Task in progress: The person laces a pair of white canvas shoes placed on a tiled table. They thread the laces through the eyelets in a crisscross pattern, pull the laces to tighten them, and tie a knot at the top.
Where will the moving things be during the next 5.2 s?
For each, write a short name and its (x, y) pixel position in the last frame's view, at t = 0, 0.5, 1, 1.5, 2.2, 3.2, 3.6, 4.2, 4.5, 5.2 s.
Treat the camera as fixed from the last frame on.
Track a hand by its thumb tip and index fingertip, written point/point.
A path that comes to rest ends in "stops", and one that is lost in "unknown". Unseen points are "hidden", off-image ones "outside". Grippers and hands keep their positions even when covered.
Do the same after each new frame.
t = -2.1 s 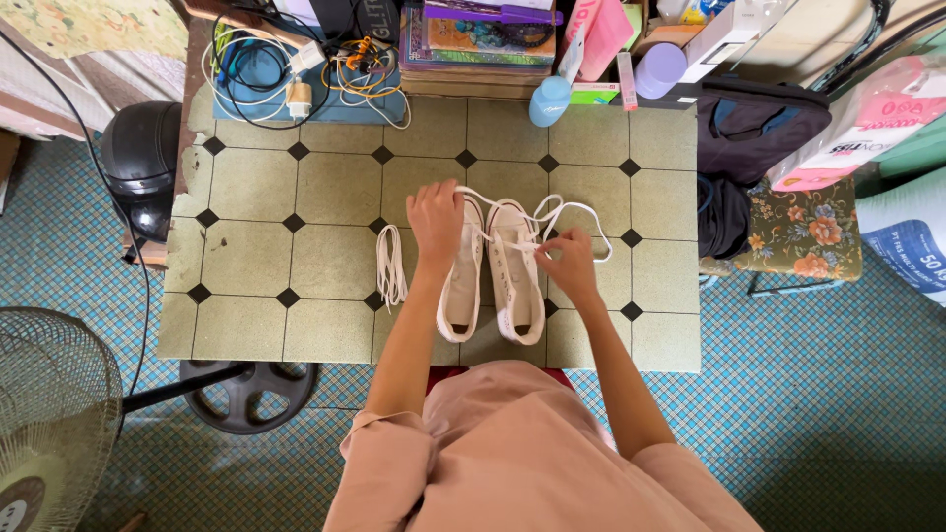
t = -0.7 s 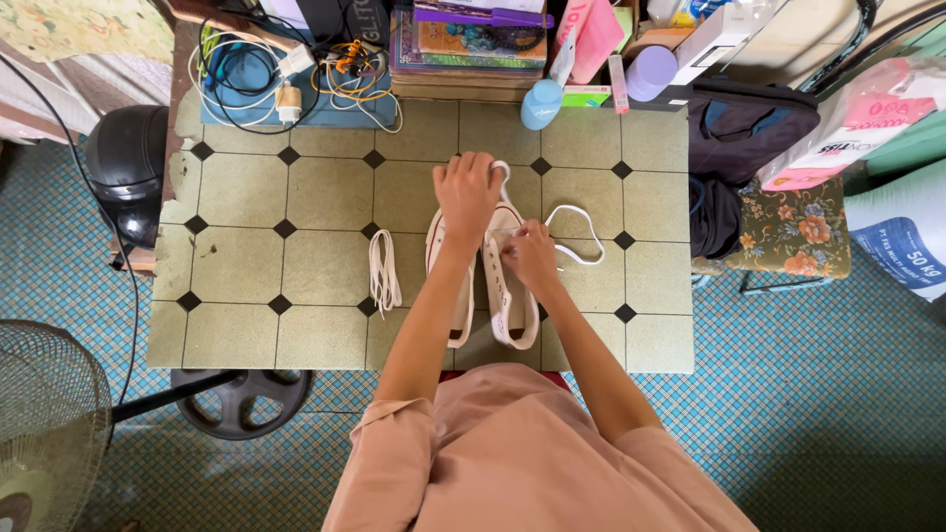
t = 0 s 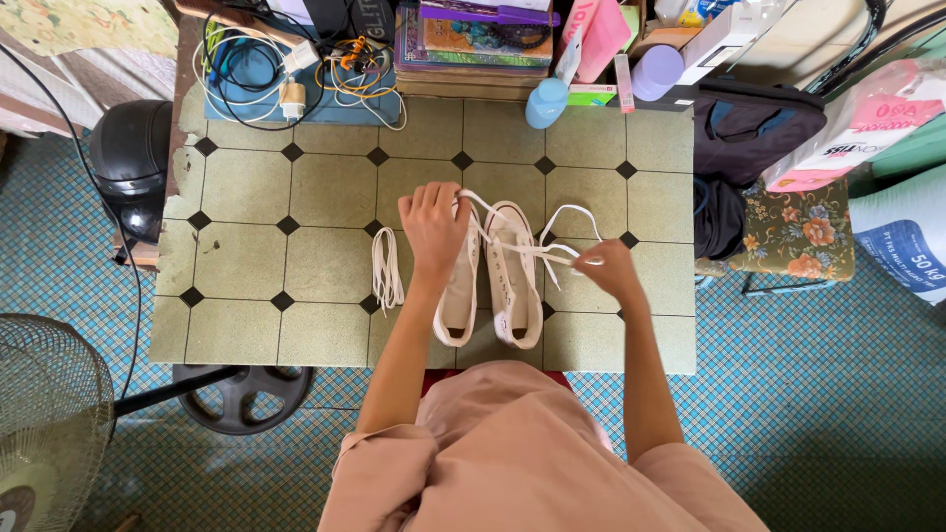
white shoelace: (529, 250) (541, 251) (505, 236) (511, 240) (544, 250) (577, 247) (550, 236) (553, 245) (550, 244) (584, 252)
left hand: (459, 193)/(456, 194) (460, 214)/(456, 214) (463, 215)/(459, 217) (462, 215)/(457, 215) (488, 217)/(485, 215) (491, 217)/(488, 213) (498, 227)/(499, 225) (497, 238)/(503, 234) (494, 232)/(499, 229) (499, 229)/(495, 227)
right hand: (574, 266)/(578, 263) (631, 282)/(637, 279) (506, 247)/(510, 241) (523, 249)/(529, 248) (562, 279)/(567, 279) (516, 241)/(521, 237) (533, 255)/(540, 252) (545, 269)/(552, 266) (549, 262)/(554, 258) (521, 240)/(527, 238)

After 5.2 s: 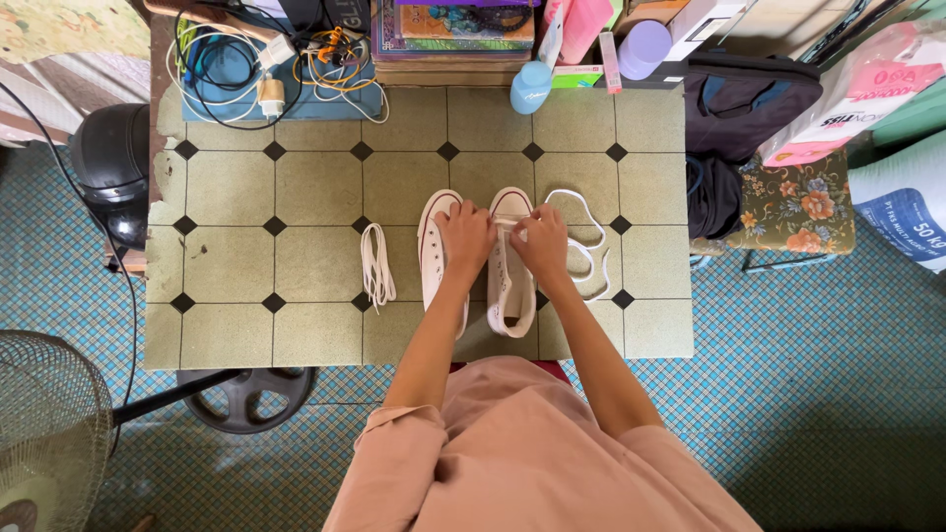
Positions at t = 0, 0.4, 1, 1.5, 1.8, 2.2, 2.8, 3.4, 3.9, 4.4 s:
white shoelace: (576, 244) (582, 237) (548, 250) (547, 245) (549, 244) (561, 225) (511, 149) (502, 221) (515, 225) (528, 220)
left hand: (490, 223)/(486, 221) (506, 230)/(508, 220) (500, 223)/(505, 220) (495, 224)/(500, 224) (500, 233)/(509, 229) (527, 243)/(523, 217) (463, 138)/(459, 140) (488, 218)/(481, 209) (514, 255)/(495, 236) (504, 255)/(494, 236)
right hand: (513, 233)/(518, 231) (526, 242)/(529, 237) (561, 259)/(564, 259) (566, 249)/(570, 250) (576, 239)/(579, 241) (585, 216)/(587, 216) (564, 160)/(564, 151) (527, 246)/(539, 255) (541, 216)/(545, 229) (547, 195)/(553, 211)

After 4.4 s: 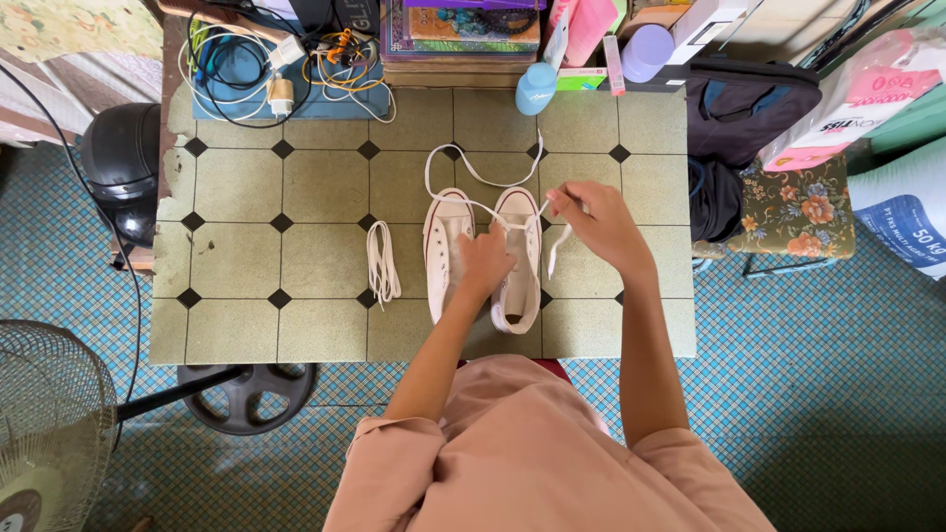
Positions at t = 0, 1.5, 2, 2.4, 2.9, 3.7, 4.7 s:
white shoelace: (532, 220) (577, 206) (552, 245) (510, 229) (502, 225) (499, 221) (470, 245)
left hand: (507, 257)/(497, 238) (553, 201)/(555, 205) (533, 208)/(532, 204) (508, 237)/(490, 242) (495, 238)/(495, 238) (489, 237)/(487, 239) (374, 265)/(374, 266)
right hand: (551, 196)/(556, 212) (655, 222)/(657, 249) (579, 216)/(568, 210) (522, 233)/(524, 231) (510, 239)/(512, 236) stops

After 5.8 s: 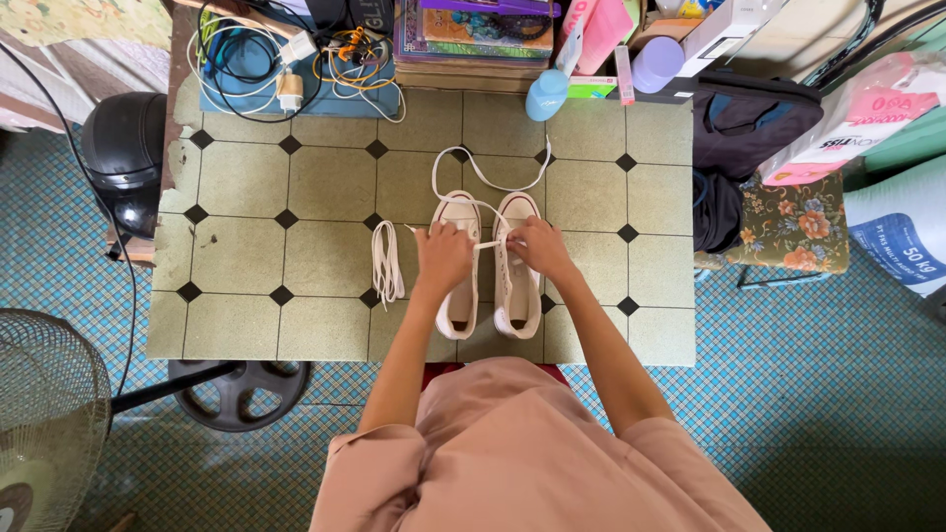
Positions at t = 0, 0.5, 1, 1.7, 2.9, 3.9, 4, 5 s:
white shoelace: (486, 244) (476, 247) (487, 217) (477, 244) (480, 236) stops
left hand: (469, 244)/(463, 245) (413, 257)/(408, 259) (487, 244)/(480, 240) (435, 250)/(433, 253) (450, 237)/(449, 238) (405, 271)/(406, 274) (399, 279)/(399, 283) (482, 200)/(487, 201)
right hand: (508, 247)/(512, 243) (509, 247)/(510, 246) (508, 249)/(512, 244) (518, 253)/(519, 247) (515, 248)/(516, 242) (518, 241)/(520, 231) (512, 242)/(518, 227) (497, 231)/(495, 236)

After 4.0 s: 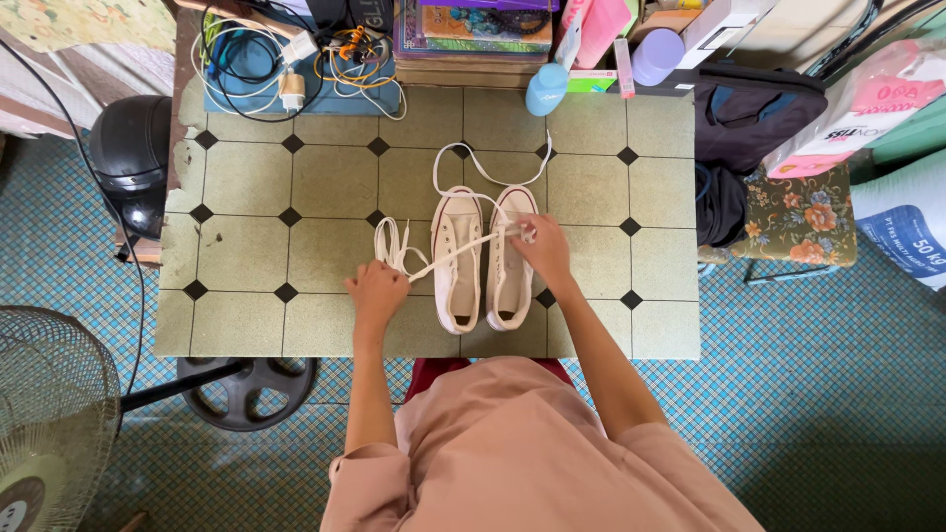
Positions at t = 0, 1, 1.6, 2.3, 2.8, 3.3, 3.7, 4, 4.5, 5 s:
white shoelace: (479, 241) (483, 236) (472, 220) (478, 238) (472, 233) (475, 239) (453, 240) (455, 237) stops
left hand: (401, 279)/(401, 282) (483, 199)/(488, 200) (400, 132)/(419, 130) (466, 183)/(474, 177) (436, 174)/(451, 172) (444, 170)/(451, 163) (513, 243)/(514, 237) stops
right hand: (513, 241)/(519, 226) (498, 230)/(497, 235) (502, 249)/(506, 247) (472, 203)/(460, 208) (491, 252)/(487, 256) (516, 247)/(524, 227) (525, 261)/(531, 245) (538, 261)/(530, 246) stops

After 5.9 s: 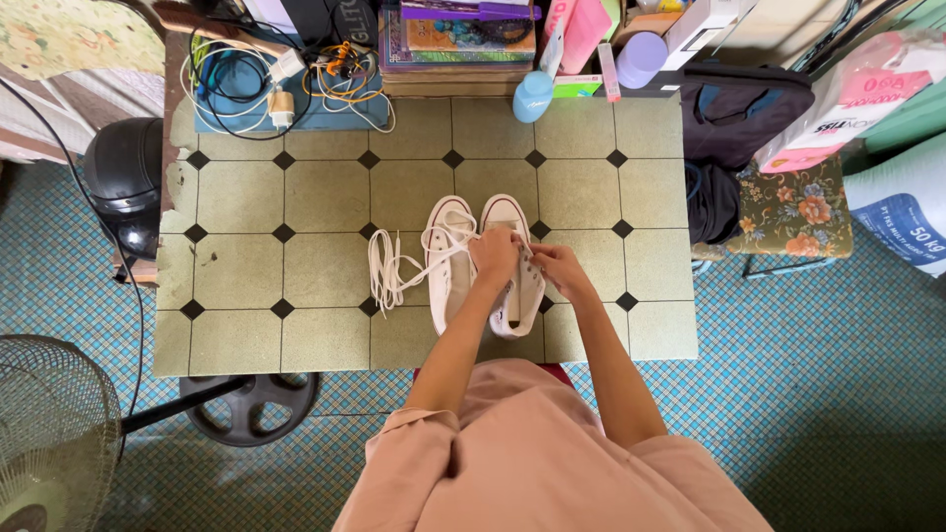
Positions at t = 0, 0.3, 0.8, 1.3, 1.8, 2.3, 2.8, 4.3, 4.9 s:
white shoelace: (451, 241) (451, 240) (448, 241) (524, 245) (527, 248) (513, 244) (525, 249) (538, 251) (537, 250)
left hand: (518, 242)/(517, 245) (516, 242)/(515, 245) (509, 241)/(511, 244) (488, 241)/(495, 244) (498, 244)/(502, 250) (498, 246)/(501, 248) (490, 246)/(494, 251) (497, 244)/(502, 248) (503, 243)/(506, 243)
right hand: (533, 261)/(523, 248) (532, 256)/(525, 247) (529, 246)/(526, 245) (558, 246)/(554, 244) (566, 266)/(569, 256) (520, 253)/(522, 248) (560, 253)/(558, 252) (591, 259)/(593, 262) (530, 252)/(534, 241)

